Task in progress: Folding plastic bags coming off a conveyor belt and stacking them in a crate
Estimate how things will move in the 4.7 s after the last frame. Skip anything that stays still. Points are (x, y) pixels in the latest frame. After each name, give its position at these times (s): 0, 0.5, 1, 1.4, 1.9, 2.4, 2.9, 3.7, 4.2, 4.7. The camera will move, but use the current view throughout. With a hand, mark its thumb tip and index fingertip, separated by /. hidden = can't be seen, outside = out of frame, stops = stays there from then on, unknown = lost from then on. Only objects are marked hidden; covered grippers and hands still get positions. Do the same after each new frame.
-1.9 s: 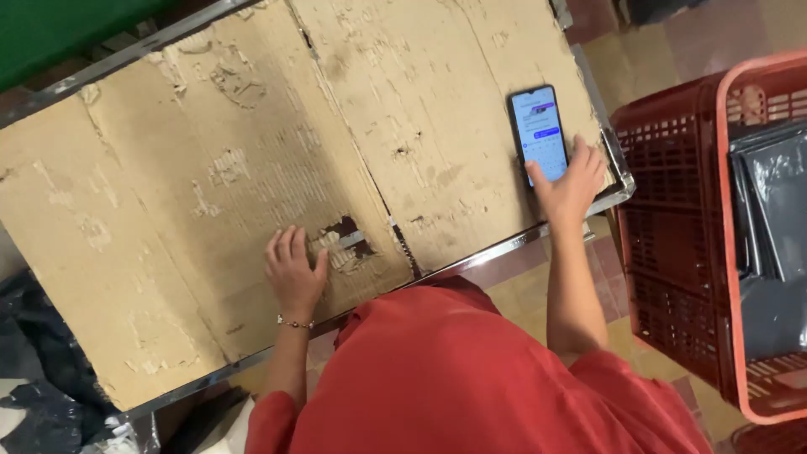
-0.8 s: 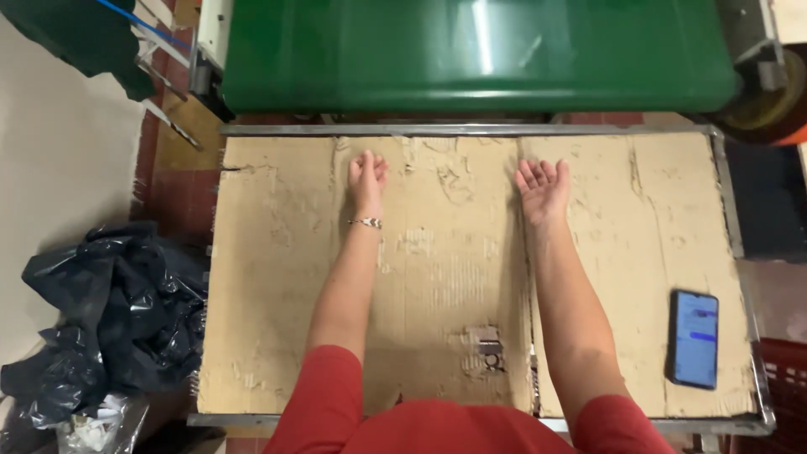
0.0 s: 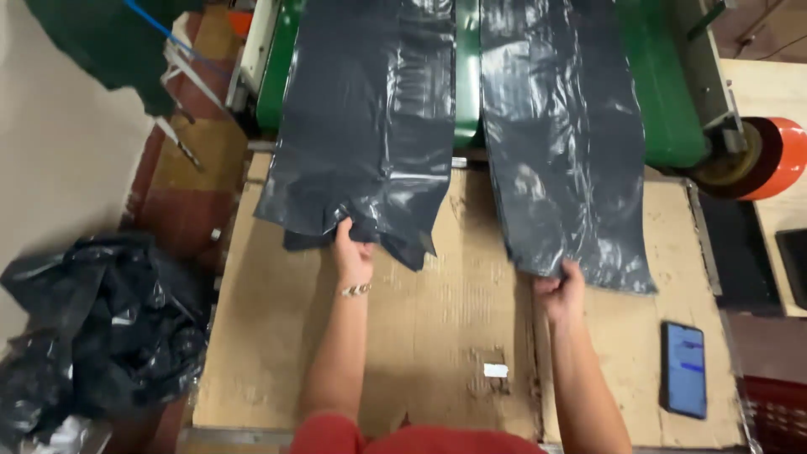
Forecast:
black plastic bag bundle: (366, 126) (361, 344) (368, 290) (368, 255) (367, 275) (365, 263) (371, 317) (363, 322) (379, 357) (342, 342)
black plastic bag bundle: (565, 139) (567, 209) stops
left hand: (352, 218)/(355, 228) outside (310, 282)/(277, 256) (282, 363)/(275, 367) (348, 329)/(326, 306) (385, 262)/(375, 244) (244, 264)/(286, 263) (328, 398)/(304, 340) (333, 354)/(344, 365) (294, 326)/(277, 320)
right hand: (560, 257)/(562, 264) (442, 378)/(448, 365) (454, 276)/(452, 272) (455, 316)/(468, 307) (460, 286)/(477, 263) (413, 188)/(426, 158) (446, 335)/(443, 338) (424, 308)/(432, 277) (393, 419)/(393, 423) (518, 341)/(522, 342)

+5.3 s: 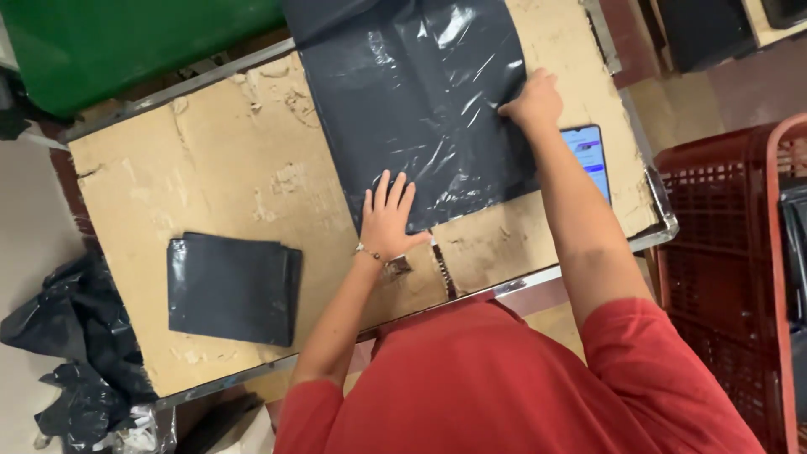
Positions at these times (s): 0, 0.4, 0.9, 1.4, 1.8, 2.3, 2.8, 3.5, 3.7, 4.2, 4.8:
black plastic bag bundle: (414, 101) (417, 95) (417, 98) (422, 144) (417, 192) (404, 129) (401, 108) (417, 124) (421, 151) (430, 165) (463, 201)
left hand: (434, 237)/(412, 185) (432, 233)/(413, 185) (437, 231)/(410, 179) (358, 347)/(370, 327) (273, 274)/(281, 252) (308, 131)/(299, 135) (437, 130)/(413, 87) (349, 98)/(378, 85) (288, 115)/(338, 107) (378, 210)/(352, 184) (442, 205)/(436, 219)
right hand: (497, 111)/(535, 82) (501, 112)/(533, 87) (505, 95)/(504, 89) (597, 214)/(578, 189) (604, 194)/(608, 204) (467, 39)/(478, 28) (451, 33)/outside (461, 5)/outside (500, 125)/(499, 119) (525, 199)/(512, 175) (457, 285)/(442, 259)

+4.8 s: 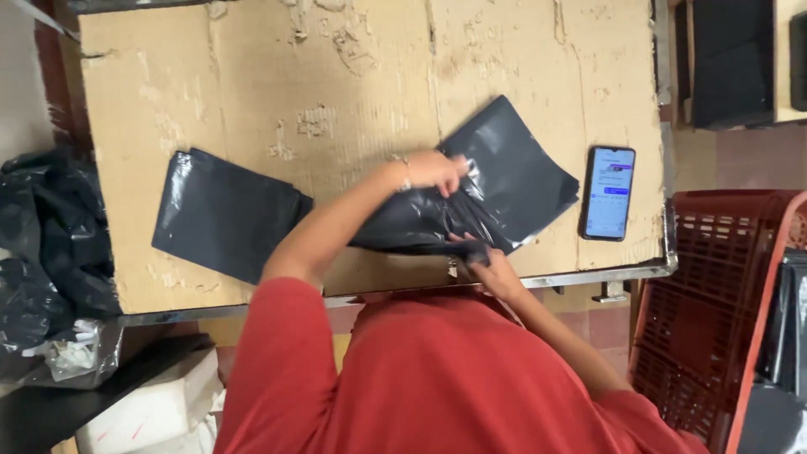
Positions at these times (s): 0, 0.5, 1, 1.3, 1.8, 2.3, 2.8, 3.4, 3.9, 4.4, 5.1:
black plastic bag bundle: (230, 214) (230, 214) (230, 214) (236, 212) (249, 232) (473, 296) (747, 443) hidden hidden hidden hidden
black plastic bag bundle: (485, 189) (511, 176) (416, 198) (238, 207) (250, 227) (482, 296) outside (750, 436) stops
left hand: (467, 188)/(454, 201) (471, 152)/(450, 134) (303, 274)/(268, 251) (153, 202)/(137, 208) (214, 201)/(195, 180) (505, 343)/(503, 290) (635, 336)/(650, 314) (528, 294)/(527, 279) (407, 284)/(403, 268) (314, 268)/(314, 256) (308, 225)/(307, 218)
right hand: (460, 269)/(450, 241) (529, 213)/(510, 213) (414, 213)/(421, 202) (280, 226)/(278, 215) (270, 237)/(288, 185) (518, 333)/(524, 320) outside (621, 281)/(652, 259) (589, 248)/(613, 236) (572, 233)/(607, 233) (571, 231)/(607, 232)

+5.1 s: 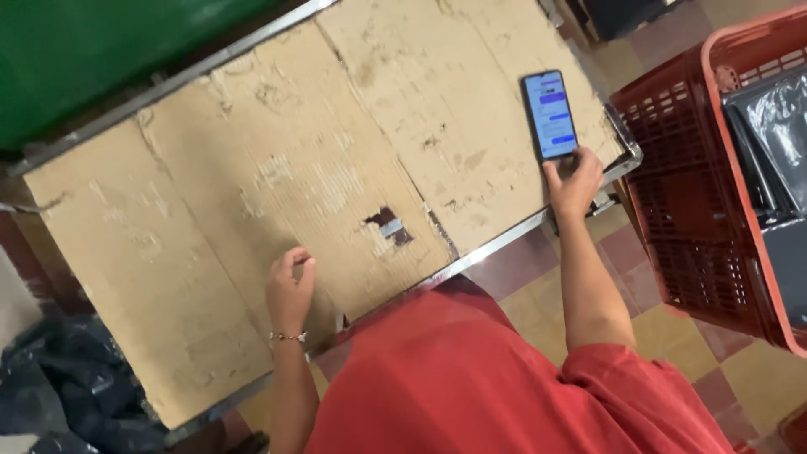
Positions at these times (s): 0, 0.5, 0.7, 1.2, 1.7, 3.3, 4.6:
black plastic bag bundle: hidden hidden hidden hidden hidden (213, 253) (257, 275)
left hand: (309, 261)/(305, 255) (332, 207)/(321, 198) (331, 206)/(320, 198) (332, 202)/(320, 198) (236, 131)/(241, 137) (263, 350)/(290, 369) (241, 317)/(241, 319)
right hand: (544, 164)/(575, 149) (548, 163)/(578, 149) (549, 161)/(578, 148) (547, 160)/(575, 148) (429, 126)/(432, 108) (369, 212)/(345, 246) (327, 261)/(328, 259)

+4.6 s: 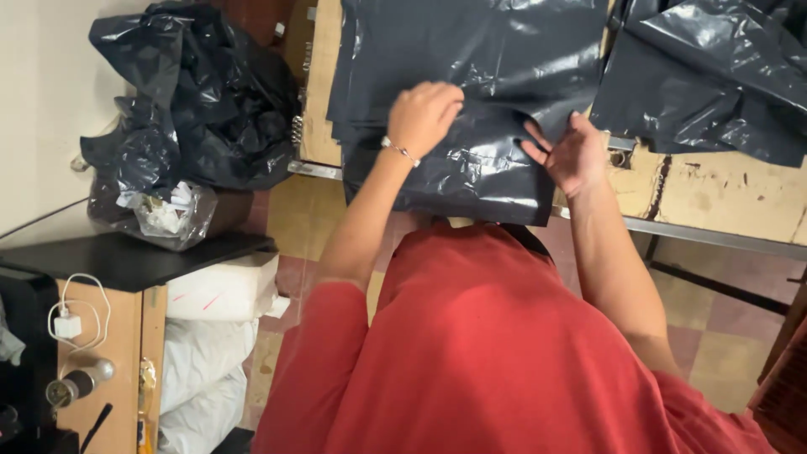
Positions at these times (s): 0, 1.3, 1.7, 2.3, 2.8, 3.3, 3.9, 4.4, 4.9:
black plastic bag bundle: (467, 88) (476, 61) (483, 19) outside stops
black plastic bag bundle: (712, 76) (712, 76) (712, 76) outside outside outside (701, 59) (703, 72) (729, 51)
left hand: (459, 104)/(457, 106) (432, 106)/(424, 85) (380, 97)/(341, 80) (627, 75)/(631, 49) (761, 32)/(725, 20) outside/(800, 128) (631, 80)/(635, 45) (699, 120)/(689, 123) (665, 202)/(686, 138)
right hand: (566, 118)/(566, 117) (571, 79)/(583, 91) (564, 93)/(591, 86) outside outside outside (795, 141)/outside outside outside

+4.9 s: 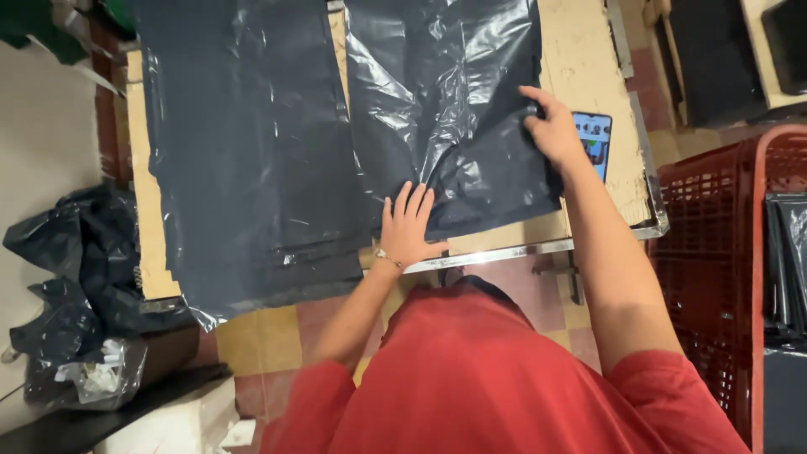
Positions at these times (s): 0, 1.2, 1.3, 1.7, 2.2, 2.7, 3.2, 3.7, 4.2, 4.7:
black plastic bag bundle: (252, 145) (252, 145) (252, 145) (252, 145) (252, 145) (252, 145) (252, 145) (252, 145) (251, 167) (141, 201)
black plastic bag bundle: (451, 113) (435, 73) (434, 80) (446, 53) (444, 88) (446, 118) (498, 135) (472, 128) (471, 146) (471, 146)
left hand: (445, 241)/(428, 190) (340, 40)/(338, 56) (351, 64)/(340, 67) (423, 43)/(404, 17) (342, 65)/(383, 72) (409, 193)/(398, 166) (454, 80)/(459, 124) (394, 130)/(369, 107) (205, 207)/(192, 212) (130, 261)/(135, 250)
right hand: (530, 117)/(523, 84) (492, 26)/(502, 19) (491, 27)/(503, 23) outside (530, 71)/(522, 63) (469, 192)/(451, 139) (517, 187)/(513, 198) (436, 170)/(439, 175) (312, 171)/(344, 161) (291, 213)/(310, 163)

